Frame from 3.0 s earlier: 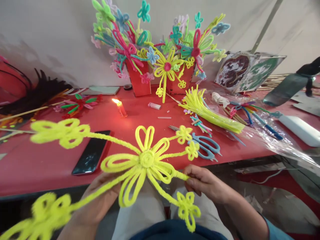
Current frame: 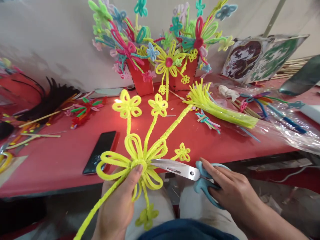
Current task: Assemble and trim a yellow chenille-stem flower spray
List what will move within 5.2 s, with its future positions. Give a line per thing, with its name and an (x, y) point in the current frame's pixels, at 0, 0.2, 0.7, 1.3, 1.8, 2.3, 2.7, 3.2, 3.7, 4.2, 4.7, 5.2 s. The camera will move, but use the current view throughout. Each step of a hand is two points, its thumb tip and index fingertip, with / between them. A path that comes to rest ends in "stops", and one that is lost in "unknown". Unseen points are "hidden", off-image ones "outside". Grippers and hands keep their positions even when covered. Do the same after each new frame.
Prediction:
yellow chenille-stem flower spray: (139, 167) (143, 166) (148, 169) (149, 173) (150, 173) (148, 172) (150, 174) stops
light blue-handled scissors: (196, 174) (199, 172) (205, 171) (209, 174) (209, 174) (209, 174) (208, 176) (209, 175) (213, 171) (210, 174) stops
left hand: (140, 163)/(138, 156) (145, 164)/(144, 161) (152, 166)/(150, 166) (152, 169)/(149, 159) (154, 171)/(151, 157) (154, 169)/(152, 170) (154, 168)/(156, 161) (159, 173)/(156, 162) (153, 169)/(151, 170) (155, 170)/(152, 171) (157, 172)/(154, 160) (155, 172)/(153, 164)
right hand: (212, 179)/(198, 160) (216, 175)/(202, 157) (222, 172)/(209, 156) (228, 175)/(217, 154) (230, 175)/(212, 159) (229, 177)/(214, 159) (231, 176)/(212, 161) (232, 176)/(215, 161) (235, 173)/(217, 157) (232, 175)/(215, 160) stops

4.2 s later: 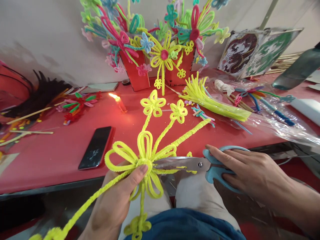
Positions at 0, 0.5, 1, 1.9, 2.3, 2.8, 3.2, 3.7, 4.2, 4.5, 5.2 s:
left hand: (149, 162)/(147, 163) (151, 163)/(149, 153) (150, 163)/(147, 157) (149, 163)/(146, 156) (152, 165)/(148, 149) (148, 161)/(145, 159) (151, 163)/(149, 153) (150, 163)/(148, 152) (152, 165)/(150, 155) (151, 164)/(149, 152) (149, 166)/(149, 156)

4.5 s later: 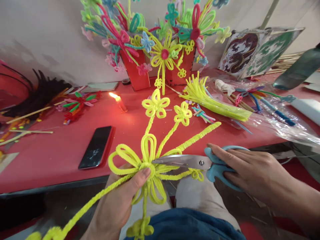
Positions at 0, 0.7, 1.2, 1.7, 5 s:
yellow chenille-stem flower spray: (147, 171) (147, 171) (149, 168) (150, 169) (157, 167)
light blue-handled scissors: (204, 163) (205, 163) (211, 160) (207, 166) hidden
left hand: (152, 164)/(149, 152) (150, 166)/(149, 156) (153, 164)/(154, 151) (153, 171)/(153, 169) (156, 176)/(160, 172)

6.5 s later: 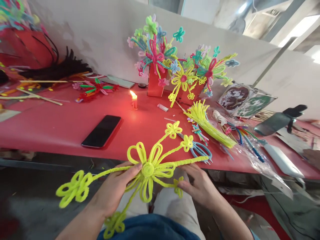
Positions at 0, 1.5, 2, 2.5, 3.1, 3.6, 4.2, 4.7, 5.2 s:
yellow chenille-stem flower spray: (148, 169) (153, 176) (157, 182) (183, 163) (207, 146) (192, 146) (168, 161) (163, 159) (167, 163)
left hand: (142, 163)/(147, 163) (135, 181)/(140, 175) (142, 188)/(146, 189) (128, 191)/(130, 183) (180, 219)/(177, 208) (173, 216)/(170, 216) (154, 184)/(150, 178) (147, 183)/(143, 178) (167, 190)/(166, 181)
right hand: (176, 184)/(173, 172) (147, 229)/(138, 219) (170, 237)/(156, 218) unknown

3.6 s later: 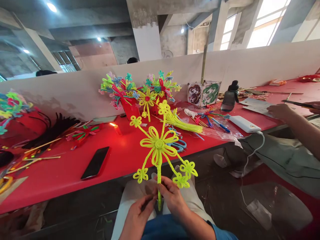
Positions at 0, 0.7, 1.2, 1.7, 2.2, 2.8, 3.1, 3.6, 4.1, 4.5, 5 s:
yellow chenille-stem flower spray: (159, 145) (140, 161) (136, 161) (140, 163) (140, 166) (142, 167) (142, 168) (146, 172) (153, 177) (150, 176) (157, 181)
left hand: (157, 200)/(159, 203) (131, 179)/(131, 177) (127, 180)/(126, 180) (142, 180)/(145, 176) (142, 182)/(143, 182) (142, 181)/(145, 188) (142, 183)/(145, 190) (145, 186)/(147, 195) (149, 191)/(151, 200) (147, 189)/(149, 198) (153, 192)/(153, 205)
right hand: (157, 184)/(154, 180) (154, 206)/(149, 208) (149, 205)/(148, 205) (144, 212)/(144, 212) (153, 185)/(151, 174) (155, 185)/(151, 180) (169, 173)/(163, 165) (162, 170)/(158, 172) (157, 162)/(159, 161) (165, 163)/(166, 162) (151, 163)/(150, 163)

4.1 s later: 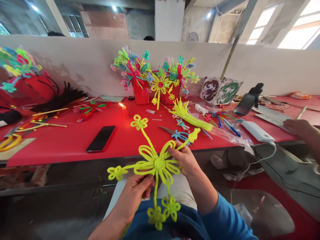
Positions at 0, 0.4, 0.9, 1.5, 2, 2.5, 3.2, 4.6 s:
yellow chenille-stem flower spray: (159, 163) (156, 162) (163, 168) (163, 172) (161, 165) (155, 158) (151, 134) (147, 126)
left hand: (154, 175)/(154, 184) (152, 173)/(152, 181) (158, 177)/(155, 188) (159, 177)/(157, 180) (153, 173)/(155, 177) (149, 168)/(151, 171) (143, 161)/(143, 160) (98, 144)/(102, 142)
right hand: (167, 150)/(168, 149) (174, 152)/(173, 152) (159, 149)/(157, 149) (150, 158)/(153, 159) (164, 155)/(161, 157) (165, 168)/(162, 167) (156, 167)/(149, 172) (147, 182)/(145, 179)

